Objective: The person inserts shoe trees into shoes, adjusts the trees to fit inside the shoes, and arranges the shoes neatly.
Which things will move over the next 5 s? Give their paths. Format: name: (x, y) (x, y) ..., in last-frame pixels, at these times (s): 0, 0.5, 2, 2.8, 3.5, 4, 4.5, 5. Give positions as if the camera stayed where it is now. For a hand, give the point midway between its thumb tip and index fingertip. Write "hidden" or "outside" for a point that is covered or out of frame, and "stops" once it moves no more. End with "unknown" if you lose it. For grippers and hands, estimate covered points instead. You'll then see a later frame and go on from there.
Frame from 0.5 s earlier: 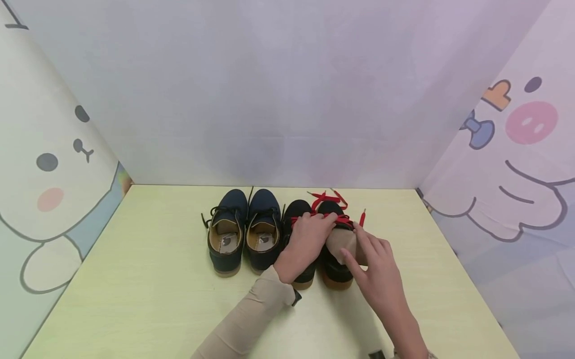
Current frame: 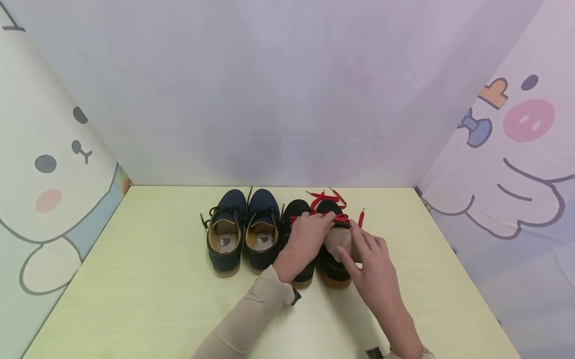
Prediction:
left hand: (334, 225) (333, 226) (333, 229) (333, 240) stops

